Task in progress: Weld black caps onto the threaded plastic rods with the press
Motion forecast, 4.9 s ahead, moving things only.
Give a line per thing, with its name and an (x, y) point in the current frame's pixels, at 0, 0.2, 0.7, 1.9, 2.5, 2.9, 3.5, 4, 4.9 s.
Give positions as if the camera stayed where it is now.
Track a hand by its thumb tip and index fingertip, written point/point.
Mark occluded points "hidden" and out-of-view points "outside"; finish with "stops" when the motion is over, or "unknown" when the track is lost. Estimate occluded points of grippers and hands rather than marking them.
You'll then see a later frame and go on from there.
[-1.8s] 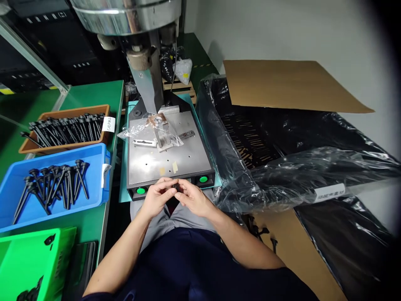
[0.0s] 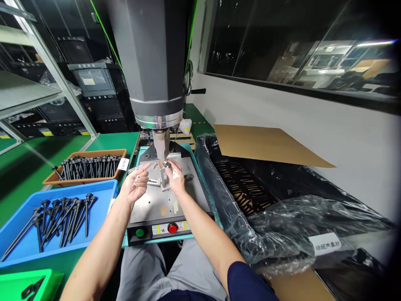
clear plastic film: (152, 168) (152, 168) (150, 170) (161, 174) stops
left hand: (143, 171)/(149, 162) (144, 170)/(150, 162) (144, 171)/(149, 163) (151, 182)/(152, 172) (150, 180)/(152, 173) (150, 179)/(151, 173) (141, 188)/(140, 185) (138, 229)/(133, 217) (138, 229)/(129, 217)
right hand: (167, 168)/(167, 162) (164, 164)/(164, 159) (164, 163)/(163, 161) (179, 175)/(182, 174) (179, 175)/(182, 175) (178, 175)/(180, 175) (187, 184)/(188, 185) (205, 223)/(211, 209) (205, 223)/(211, 209)

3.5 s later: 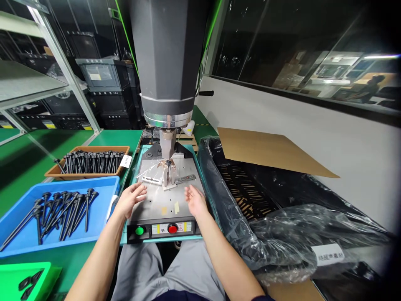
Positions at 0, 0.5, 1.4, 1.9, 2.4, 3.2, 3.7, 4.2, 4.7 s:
black threaded rod with cap: (168, 170) (168, 170) (168, 170) (168, 170) (168, 170) (168, 170) (169, 166) (174, 176) (180, 215)
left hand: (144, 186)/(142, 184) (137, 228)/(133, 215) (137, 228)/(129, 214) (137, 217)/(133, 208) (155, 189)/(157, 188) (156, 185)/(152, 179) (158, 177)/(153, 167) (159, 180)/(154, 168) (157, 199)/(154, 195)
right hand: (189, 185)/(190, 186) (205, 225)/(212, 211) (205, 225)/(212, 211) (204, 225)/(212, 211) (204, 225)/(212, 211) (186, 218)/(184, 211) (169, 168)/(172, 160) (171, 176)/(173, 172) (173, 212)/(175, 202)

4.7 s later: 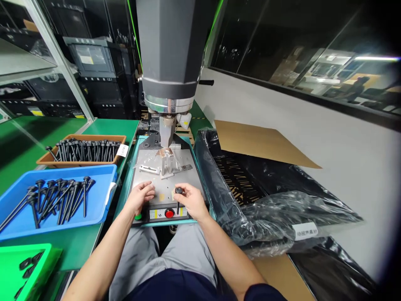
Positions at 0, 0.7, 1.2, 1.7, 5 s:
black threaded rod with cap: (179, 198) (107, 188) (76, 199) (79, 201) hidden
left hand: (156, 185)/(152, 182) (116, 196)/(114, 194) (87, 198)/(85, 194) (84, 197)/(82, 197) (42, 215)/(41, 218)
right hand: (172, 196)/(173, 187) (158, 200)/(159, 190) (163, 203)/(162, 197) (161, 206)/(161, 201) unknown

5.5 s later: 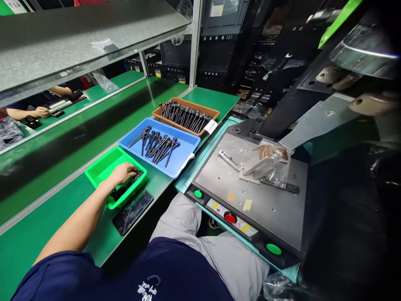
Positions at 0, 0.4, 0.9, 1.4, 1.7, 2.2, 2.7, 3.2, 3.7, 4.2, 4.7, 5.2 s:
clear plastic film: (262, 161) (262, 161) (262, 161) (262, 161) (262, 161) (262, 161) (262, 161) (262, 161) (260, 155) (260, 149) (261, 147) (256, 150)
black threaded rod: hidden hidden (240, 229) (238, 240) (228, 233) (226, 213) (235, 229) (261, 221) (258, 184) (271, 163) (277, 154) (269, 156)
small black cap: hidden (121, 166) (206, 190) (223, 199) (223, 200) (223, 197) (236, 204) (267, 198) (273, 170) (282, 156) (282, 147) (275, 147)
left hand: (136, 174)/(137, 172) (131, 170)/(128, 170) (207, 194)/(205, 187) (223, 199)/(224, 196) (223, 200)/(222, 196) (222, 202)/(221, 194) (236, 209)/(235, 201) (238, 165)/(228, 159) (255, 163)/(248, 148) (249, 149)/(254, 136) (250, 149)/(251, 137) (246, 149)/(245, 137)

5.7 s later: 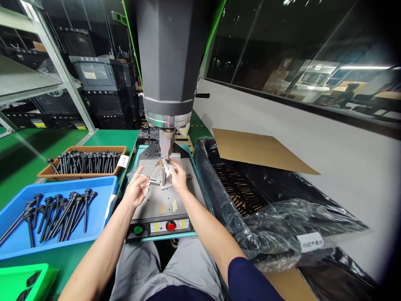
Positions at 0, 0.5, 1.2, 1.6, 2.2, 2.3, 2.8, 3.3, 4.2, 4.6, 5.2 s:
clear plastic film: (155, 171) (158, 172) (149, 176) (150, 177) (150, 177) (149, 177) (153, 188) (153, 188) (158, 165) (157, 168) (157, 178)
left hand: (148, 177)/(143, 166) (150, 181)/(142, 167) (144, 194)/(136, 177) (144, 198)/(136, 182) (143, 198)/(136, 184) (143, 197)/(136, 184) (131, 208)/(121, 198) (149, 166)/(152, 159) (153, 157)/(149, 156) (154, 157)/(147, 160) (167, 163)/(169, 160)
right hand: (170, 166)/(169, 163) (183, 164)/(185, 163) (180, 182)/(186, 176) (181, 188)/(185, 182) (180, 187)/(184, 182) (180, 187)/(184, 182) (193, 197)/(197, 192) (170, 175)/(175, 168) (182, 162)/(183, 162) (179, 164)/(180, 163) (179, 166)/(179, 165)

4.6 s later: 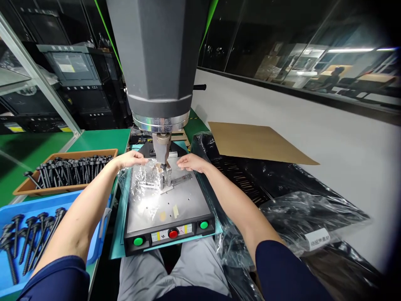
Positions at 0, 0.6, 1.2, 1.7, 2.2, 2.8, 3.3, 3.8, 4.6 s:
clear plastic film: (152, 176) (153, 188) (154, 189) (156, 192) (155, 201) (156, 192) (155, 180) (156, 178) (160, 190)
left hand: (149, 162)/(141, 166) (163, 170)/(165, 165) (164, 171)/(163, 167) (165, 171)/(165, 165) (155, 169)/(156, 162) (147, 183)/(151, 182) (145, 168)/(143, 168) (152, 165)/(147, 169) (164, 172)/(162, 166)
right hand: (177, 167)/(178, 166) (177, 170)/(177, 168) (185, 160)/(185, 162) (196, 174)/(195, 172) (186, 189)/(186, 185) (165, 191)/(167, 191) (174, 166)/(177, 165) (172, 164)/(178, 166) (176, 157)/(173, 155)

